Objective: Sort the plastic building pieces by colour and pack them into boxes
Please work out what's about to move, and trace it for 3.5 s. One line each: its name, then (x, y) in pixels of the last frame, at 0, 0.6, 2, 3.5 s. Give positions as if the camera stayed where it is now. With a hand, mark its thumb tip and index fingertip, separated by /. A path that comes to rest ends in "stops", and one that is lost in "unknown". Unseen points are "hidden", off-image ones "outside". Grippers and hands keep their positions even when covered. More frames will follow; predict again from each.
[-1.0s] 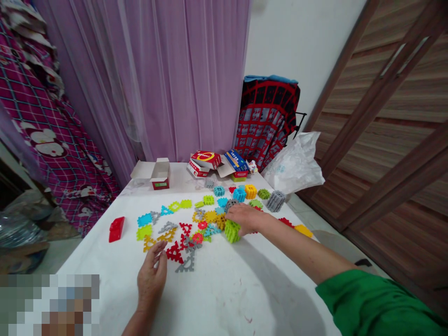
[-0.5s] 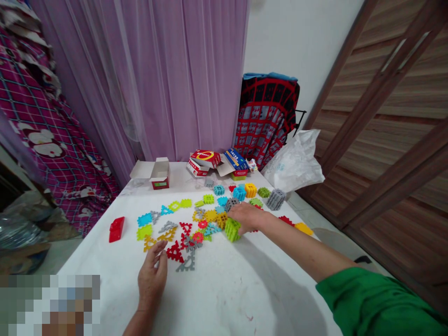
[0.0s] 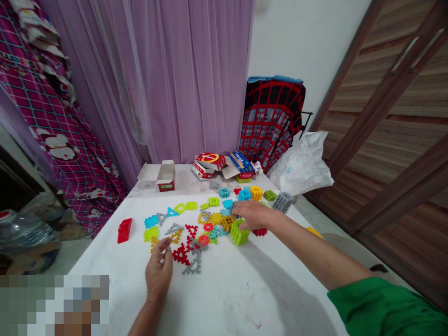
lime green solid square plate: (191, 205) (191, 205) (191, 212) (280, 195)
left hand: (169, 247)/(168, 239) (155, 239)/(154, 234) stops
right hand: (240, 228)/(233, 217) (197, 212)/(194, 206) (192, 206)/(186, 206) (273, 198)/(281, 190)

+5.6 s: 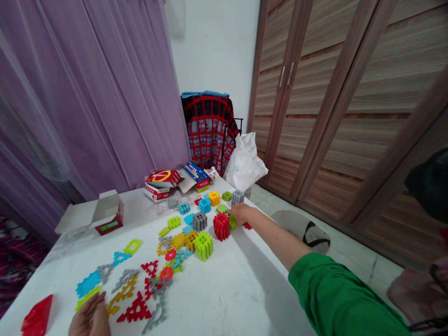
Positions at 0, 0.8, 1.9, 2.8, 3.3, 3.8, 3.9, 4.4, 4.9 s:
lime green square window piece: (133, 246) (133, 246) (133, 246) (129, 251) (141, 251) (141, 255) (140, 264) (149, 280) (161, 285)
right hand: (240, 228)/(229, 218) (238, 217)/(228, 212) (183, 235)/(177, 237) (129, 262)/(133, 247) (141, 262)/(143, 244) (148, 254)/(137, 253) (150, 261)/(138, 264) (168, 277)/(151, 283) (172, 287)/(155, 277)

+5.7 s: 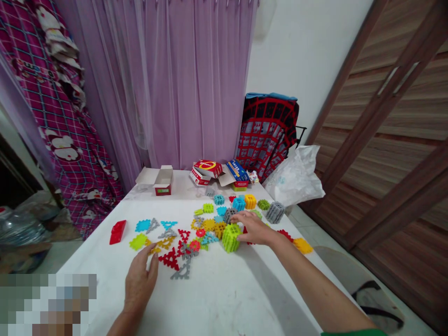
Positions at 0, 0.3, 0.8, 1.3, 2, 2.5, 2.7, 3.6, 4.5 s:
lime green solid square plate: (139, 242) (139, 242) (139, 242) (139, 242) (139, 242) (139, 242) (139, 242) hidden (200, 253)
grey triangle piece: (183, 272) (183, 272) (183, 272) (183, 272) (183, 272) (178, 277) (167, 263) (169, 257) hidden
left hand: (157, 256)/(156, 248) (156, 256)/(156, 245) (155, 256)/(155, 246) (154, 256)/(154, 246) (155, 257)/(157, 246) (178, 278)/(173, 251) (171, 266)/(170, 248) unknown
right hand: (239, 238)/(230, 222) (239, 239)/(228, 222) (239, 245)/(226, 225) (239, 244)/(225, 226) (182, 265)/(177, 258) (192, 271)/(181, 270) (188, 269)/(175, 265) (189, 264)/(181, 261) (201, 265)/(199, 245)

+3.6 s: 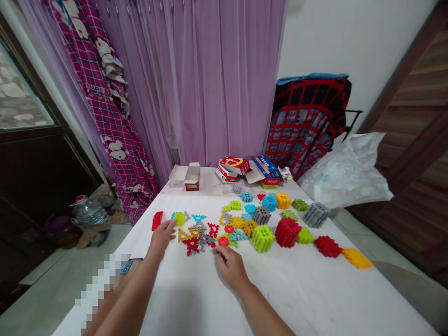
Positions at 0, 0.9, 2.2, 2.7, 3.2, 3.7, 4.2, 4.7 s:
lime green solid square plate: hidden (230, 248) (305, 229) (305, 232) stops
right hand: (219, 257)/(211, 253) (231, 260)/(228, 240) (308, 240)/(298, 223) (314, 237)/(302, 223) (295, 246)/(291, 251) (215, 241)/(210, 242) (225, 239)/(219, 239) (223, 238)/(219, 238)

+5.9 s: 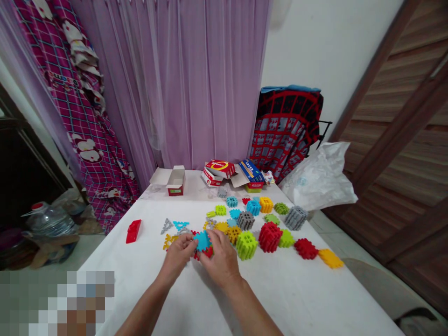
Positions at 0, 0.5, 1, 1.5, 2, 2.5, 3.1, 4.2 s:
light blue square plate: (202, 241) (211, 230) (232, 210) (233, 211) (234, 212) (233, 220) (233, 220) (230, 213)
left hand: (200, 240)/(197, 243) (194, 233)/(196, 236) (175, 240)/(175, 236) stops
right hand: (203, 250)/(204, 231) (212, 238)/(212, 223) (234, 215)/(234, 206) (238, 216)/(234, 207) (236, 211)/(236, 207) (231, 216)/(235, 210) (229, 217)/(233, 212) (237, 220)/(233, 213)

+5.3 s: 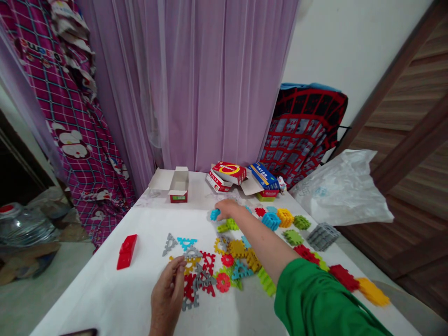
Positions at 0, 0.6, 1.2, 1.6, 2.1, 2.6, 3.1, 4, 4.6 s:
light blue square plate: (215, 215) (211, 216) (195, 223) (197, 226) (199, 224) (198, 223) (202, 222) (215, 217) (213, 217)
left hand: (183, 267)/(183, 259) (181, 268)/(182, 259) (191, 229)/(191, 224) (194, 232)/(193, 224) (195, 230)/(194, 225) (195, 229)/(194, 223) (198, 227)/(197, 227) (160, 248)/(159, 237) (159, 247)/(159, 236)
right hand: (218, 221)/(217, 214) (214, 220)/(212, 216) (198, 231)/(196, 225) (206, 231)/(196, 216) (209, 225)/(206, 221) (205, 227)/(206, 225) (205, 226)/(201, 221) (217, 215)/(213, 210) (214, 225)/(210, 212)

